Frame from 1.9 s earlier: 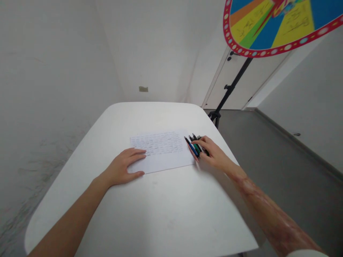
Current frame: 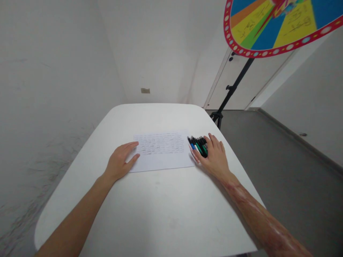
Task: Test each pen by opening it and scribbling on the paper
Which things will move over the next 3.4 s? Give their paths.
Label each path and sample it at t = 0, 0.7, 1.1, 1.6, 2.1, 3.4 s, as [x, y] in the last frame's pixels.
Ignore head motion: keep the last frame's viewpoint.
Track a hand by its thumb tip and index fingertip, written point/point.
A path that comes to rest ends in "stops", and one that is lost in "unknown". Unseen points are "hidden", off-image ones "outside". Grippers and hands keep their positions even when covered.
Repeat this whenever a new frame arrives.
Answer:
left hand: [137, 155]/[139, 144] [162, 183]/[158, 156] [162, 184]/[158, 156] [162, 184]/[158, 155] [162, 184]/[158, 156] [167, 172]/[167, 151]
right hand: [194, 150]/[203, 136] [170, 182]/[169, 155] [170, 182]/[169, 155] unknown

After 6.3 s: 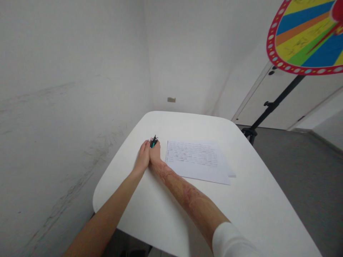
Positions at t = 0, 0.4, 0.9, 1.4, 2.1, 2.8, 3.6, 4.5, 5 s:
bunch of assorted pens: [153, 143] [152, 146] [152, 152] [152, 152] [151, 153] [151, 151] stops
left hand: [148, 142]/[150, 140] [146, 146]/[148, 141] [150, 152]/[151, 144] [152, 156]/[153, 145] [152, 167]/[155, 149] [153, 161]/[157, 148] [157, 160]/[157, 146] [155, 162]/[153, 143] [161, 162]/[161, 145]

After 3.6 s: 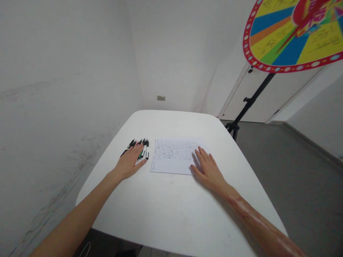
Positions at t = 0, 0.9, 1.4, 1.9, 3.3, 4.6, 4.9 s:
left hand: [146, 160]/[145, 145] [143, 162]/[141, 143] [150, 161]/[149, 144] [171, 167]/[169, 149] [175, 171]/[170, 153] [149, 150]/[145, 150] [148, 151]/[145, 154]

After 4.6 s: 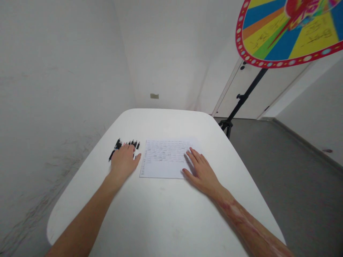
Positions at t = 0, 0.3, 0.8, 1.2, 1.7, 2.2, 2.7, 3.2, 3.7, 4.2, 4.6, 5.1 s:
white pen with black grip: [137, 151] [137, 151] [157, 149] [161, 151] [165, 158] [166, 159] [165, 159] [165, 157] [165, 159] [164, 159] [162, 161] [160, 162]
scribbled sheet of paper: [171, 158] [171, 158] [176, 160] [181, 163] [174, 160] stops
small pen tip cone: hidden hidden hidden [172, 143] [178, 155] hidden hidden hidden hidden hidden hidden [177, 155]
left hand: [139, 152]/[135, 152] [138, 154]/[135, 157] [153, 152]/[151, 154] [158, 153]/[157, 155] [161, 160]/[160, 160] [163, 160]/[162, 161] [162, 159]/[161, 160] [162, 160]/[160, 158] [161, 159]/[160, 163] [163, 161]/[161, 160] [165, 165]/[162, 160] [162, 163]/[161, 163]
right hand: [184, 169]/[185, 152] [184, 169]/[185, 153] [186, 163]/[184, 149] [174, 163]/[176, 150] [178, 152]/[178, 159] [178, 156]/[178, 163] [178, 157]/[177, 163] [178, 156]/[176, 160] [177, 157]/[175, 159] [175, 158]/[173, 158] [174, 160]/[173, 159] [177, 157]/[175, 155]

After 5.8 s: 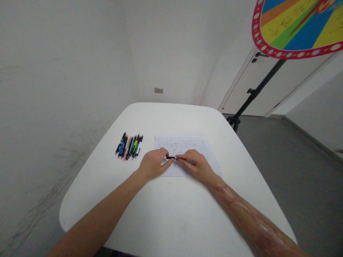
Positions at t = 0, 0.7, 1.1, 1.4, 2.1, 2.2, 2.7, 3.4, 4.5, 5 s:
white pen with black grip: [165, 158] [162, 159] [161, 163] [161, 161] [161, 159] [161, 158] [162, 160] [164, 155] [160, 152] [159, 159]
small pen tip cone: [177, 158] [179, 155] [168, 144] [186, 138] [193, 145] stops
thin ink refill: hidden hidden hidden hidden hidden hidden [175, 160] [181, 154] [185, 150] [187, 146]
left hand: [172, 159]/[168, 158] [171, 160]/[162, 164] [170, 166]/[161, 167] [169, 163]/[160, 165] [169, 160]/[159, 164] [169, 160]/[159, 164] [170, 161]/[161, 164] [167, 157]/[167, 154] [162, 153]/[161, 152] [163, 152]/[160, 150]
right hand: [179, 161]/[175, 158] [182, 157]/[177, 154] [169, 143]/[167, 144] [186, 139]/[185, 139] [191, 148]/[190, 146] [187, 151]/[187, 150] [177, 160]/[177, 162] [189, 152]/[189, 155] [188, 152]/[185, 152] [188, 148]/[187, 150]

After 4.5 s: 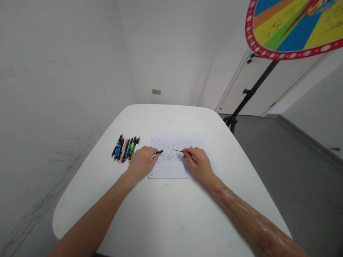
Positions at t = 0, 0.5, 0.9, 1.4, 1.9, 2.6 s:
white pen with black grip: [156, 153] [156, 161] [159, 151] stops
thin ink refill: [182, 151] [183, 147] [181, 144] [179, 146] [189, 140] [179, 155]
left hand: [158, 155]/[158, 154] [160, 154]/[157, 151] [176, 159]/[175, 157] [177, 155]/[176, 155] [164, 156]/[165, 157] [169, 158]/[166, 161]
right hand: [185, 153]/[182, 153] [184, 149]/[183, 151] [180, 146]/[179, 149] [177, 148]/[178, 150] [187, 143]/[188, 147] [178, 156]/[181, 162]

